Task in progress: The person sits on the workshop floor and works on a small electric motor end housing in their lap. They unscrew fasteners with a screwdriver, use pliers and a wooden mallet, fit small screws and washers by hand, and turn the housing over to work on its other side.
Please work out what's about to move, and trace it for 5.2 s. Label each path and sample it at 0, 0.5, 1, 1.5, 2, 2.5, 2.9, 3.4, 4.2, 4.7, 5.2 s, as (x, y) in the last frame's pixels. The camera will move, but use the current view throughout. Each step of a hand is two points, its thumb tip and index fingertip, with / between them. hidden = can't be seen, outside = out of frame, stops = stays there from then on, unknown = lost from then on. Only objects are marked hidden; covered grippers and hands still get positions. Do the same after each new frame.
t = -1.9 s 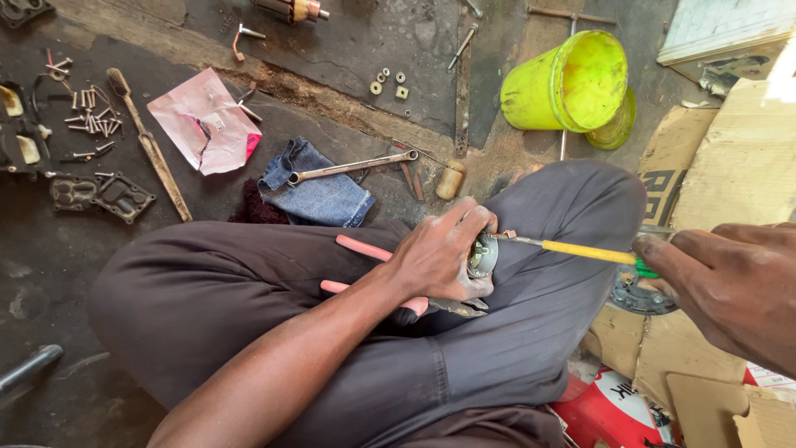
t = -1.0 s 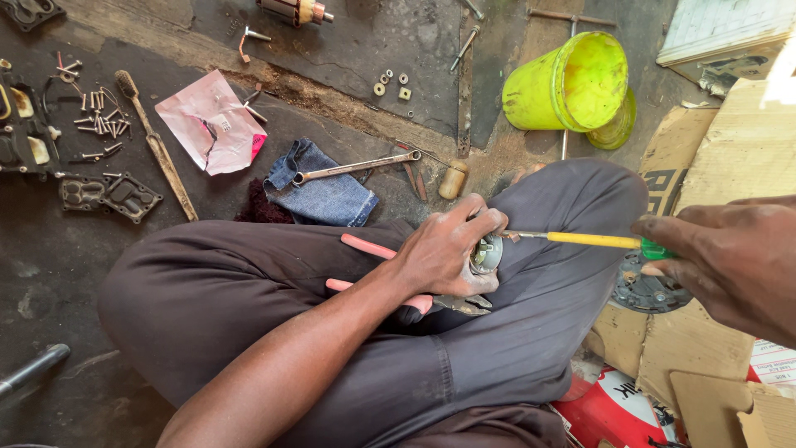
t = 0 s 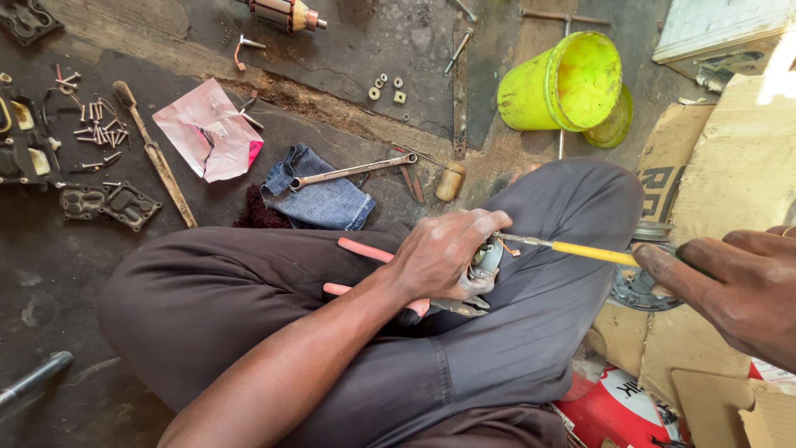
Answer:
round metal motor end housing: (485, 259) (474, 261) (456, 261) (367, 174) (248, 150) (272, 149) (301, 140) (349, 146) (386, 176) (392, 179) (412, 197)
yellow screwdriver with green handle: (612, 256) (632, 215) (676, 237) (570, 265) (461, 379) (406, 412) stops
double-ended ring spanner: (353, 171) (353, 171) (353, 171) (353, 171) (353, 171) (328, 179) (339, 155) (307, 226) (372, 224) (383, 227) (412, 250)
left hand: (491, 266)/(506, 217) (477, 263)/(485, 230) (459, 247)/(466, 234) (362, 155)/(373, 134) (186, 142)/(227, 95) (216, 138)/(250, 103) (253, 134)/(287, 104) (300, 138)/(337, 109) (406, 183)/(400, 141) (405, 179)/(408, 144) (425, 200)/(430, 167)
right hand: (668, 294)/(631, 246) (655, 233)/(654, 197) (589, 215)/(589, 167) (530, 242)/(533, 217) (496, 363)/(487, 346) (361, 169)/(360, 151) (368, 157)/(367, 145) (378, 206)/(393, 201) (419, 214)/(441, 213) (419, 223)/(437, 212) (487, 271)/(491, 249)

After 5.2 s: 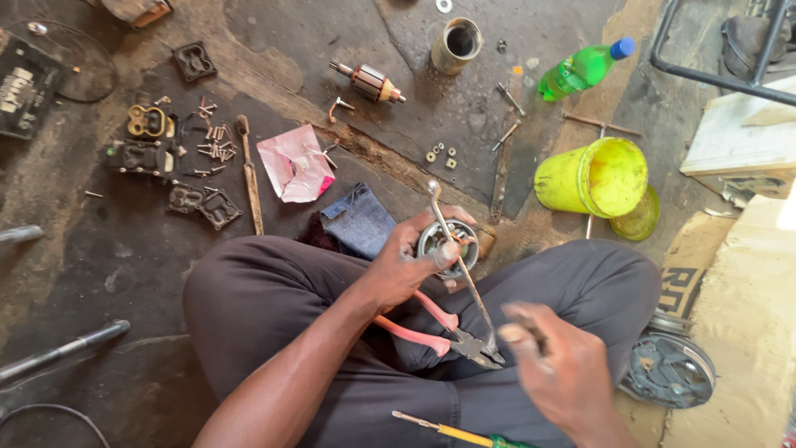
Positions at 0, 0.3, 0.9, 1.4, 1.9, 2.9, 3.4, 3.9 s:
round metal motor end housing: (448, 248) (461, 267) (475, 294) (478, 296) (480, 298) (473, 307) stops
yellow screwdriver with green handle: (473, 437) outside (576, 363) (583, 366) (584, 370) (573, 379) (567, 359) (568, 355)
double-ended ring spanner: (461, 265) (472, 276) (518, 310) (512, 306) (511, 306) (496, 281) (481, 291) (467, 290)
left hand: (460, 252)/(467, 225) (475, 273)/(486, 243) (490, 308)/(499, 279) (495, 310)/(500, 280) (491, 312)/(497, 278) (477, 325)/(484, 295) (477, 319)/(476, 293) (475, 319)/(476, 297)
right hand: (506, 330)/(512, 310) (503, 445)/(501, 428) (610, 422)/(612, 369) (622, 430)/(617, 376) (632, 433)/(625, 381) (600, 442)/(601, 390) (601, 404)/(595, 372) (596, 390)/(580, 352)

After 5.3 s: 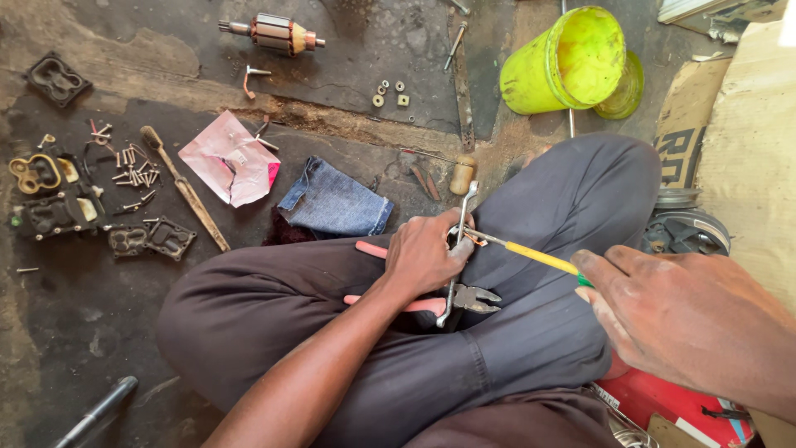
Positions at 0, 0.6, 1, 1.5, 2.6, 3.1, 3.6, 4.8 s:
round metal motor end housing: (456, 238) (458, 246) (458, 253) (458, 257) (453, 257) (448, 249) (420, 193) (372, 163)
yellow screwdriver with green handle: (557, 263) (554, 265) (556, 265) (558, 268) (553, 269) (552, 259) (527, 225) (294, 185)
double-ended ring spanner: (456, 255) (458, 264) (455, 271) (455, 276) (446, 281) (442, 271) (424, 213) (314, 209)
left hand: (473, 237)/(469, 227) (470, 249)/(465, 235) (467, 255)/(463, 242) (462, 262)/(462, 244) (458, 265)/(456, 246) (457, 253)/(450, 236) (444, 179)/(434, 174) (329, 138)/(375, 132)
right hand: (589, 306)/(585, 261) (596, 318)/(584, 266) (606, 325)/(583, 267) (609, 317)/(580, 271) (582, 310)/(575, 298) (569, 305)/(562, 270) (507, 271)/(509, 260) (370, 213)/(352, 172)

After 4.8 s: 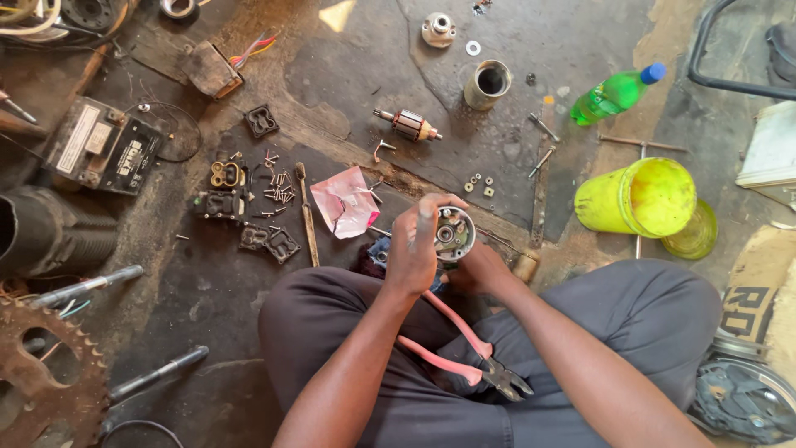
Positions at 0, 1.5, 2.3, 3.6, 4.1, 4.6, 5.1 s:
round metal motor end housing: (451, 233) (478, 262) (479, 264) (489, 270) (489, 262) (483, 254) (486, 263)
yellow screwdriver with green handle: (383, 233) (418, 250) stops
left hand: (427, 204)/(460, 210) (466, 237)/(478, 232) (470, 235)/(483, 236) (483, 241)/(497, 242) (477, 239)/(492, 233) (469, 240)/(482, 225) (472, 245)/(488, 233)
right hand: (431, 278)/(425, 239) (493, 258)/(497, 245) (489, 282)/(484, 260) (497, 280)/(500, 264) (491, 266)/(497, 257) (488, 259)/(492, 246) (487, 264)/(492, 250)

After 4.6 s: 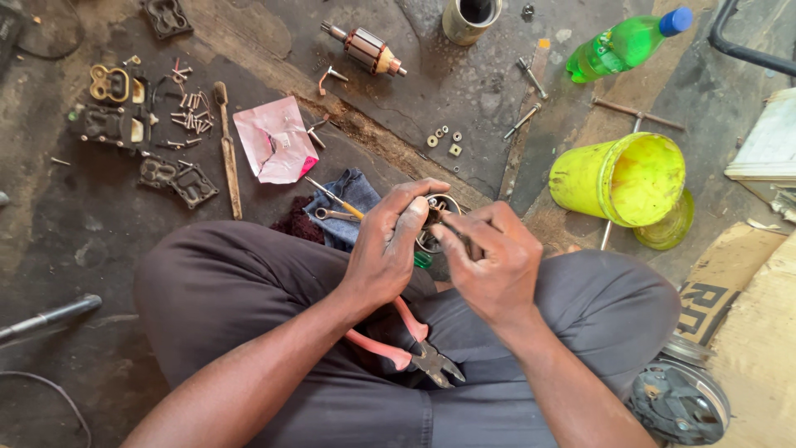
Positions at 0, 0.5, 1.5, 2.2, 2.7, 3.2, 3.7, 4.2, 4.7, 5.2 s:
round metal motor end housing: (437, 223) (439, 233) (431, 227) (430, 237) (433, 226) (440, 225) (440, 252) (456, 216) (437, 217) (437, 216)
left hand: (422, 206)/(441, 188) (423, 212)/(446, 199) (418, 212)/(437, 193) (419, 226)/(439, 204) (421, 214)/(436, 193) (426, 213)/(442, 192) (438, 208)/(453, 211) (439, 235)/(448, 162) (419, 193)/(443, 147) (421, 186)/(440, 145)
right hand: (442, 229)/(448, 214) (441, 234)/(448, 218) (439, 239)/(450, 210) (441, 239)/(443, 224) (453, 228)/(449, 221) (450, 239)/(447, 220) (492, 253)/(453, 237) (483, 208)/(484, 189) (472, 240)/(458, 220) (474, 239)/(454, 220)

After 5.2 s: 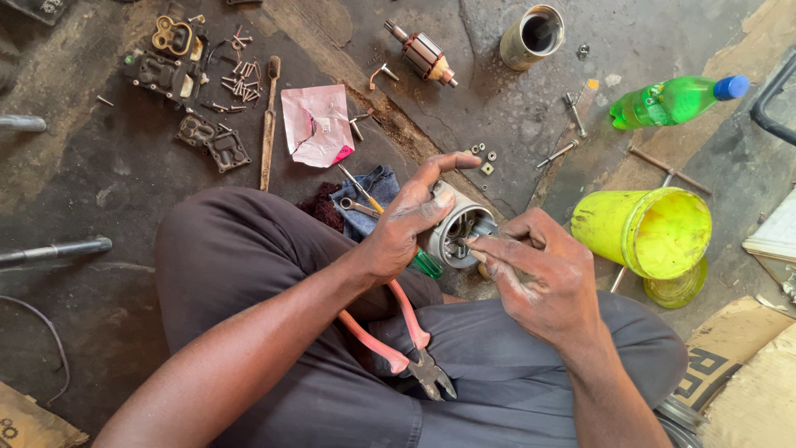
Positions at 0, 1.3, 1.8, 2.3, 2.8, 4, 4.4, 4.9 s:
round metal motor end housing: (459, 229) (460, 229) (458, 231) (453, 233) (453, 223) (451, 173) (458, 185) (440, 210)
yellow screwdriver with green handle: (378, 208) (378, 208) (378, 208) (378, 208) (378, 208) (378, 208) (417, 253) (560, 335)
left hand: (451, 196)/(474, 161) (453, 201)/(465, 157) (447, 203)/(459, 164) (429, 202)/(458, 168) (426, 181)/(455, 162) (441, 153)/(441, 117) (462, 199)/(459, 110) (454, 215)/(450, 137)
right hand: (490, 259)/(476, 237) (483, 255)/(476, 239) (484, 265)/(472, 242) (508, 251)/(510, 235) (487, 249)/(492, 225) (437, 248)/(443, 229) (428, 253)/(435, 226) (589, 361)/(606, 324)

